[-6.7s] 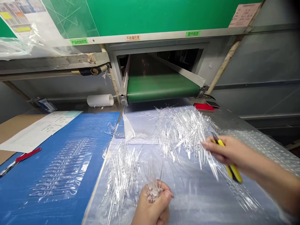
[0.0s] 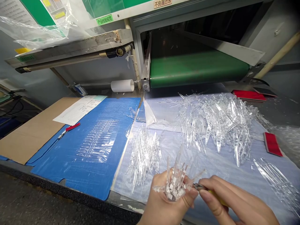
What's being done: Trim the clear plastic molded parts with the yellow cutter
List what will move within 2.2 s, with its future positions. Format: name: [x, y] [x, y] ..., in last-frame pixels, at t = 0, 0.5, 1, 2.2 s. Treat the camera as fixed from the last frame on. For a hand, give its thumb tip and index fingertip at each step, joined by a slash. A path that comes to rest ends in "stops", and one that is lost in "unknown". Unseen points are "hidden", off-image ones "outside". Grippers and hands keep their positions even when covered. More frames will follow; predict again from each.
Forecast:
yellow-handled cutter: hidden [224, 186] hidden [233, 184]
bunch of clear plastic molded parts: [176, 182] [179, 182] [178, 173] [193, 173]
left hand: [201, 186]/[189, 190] [208, 192]/[197, 198] [193, 178]/[193, 180] [223, 185]/[223, 192]

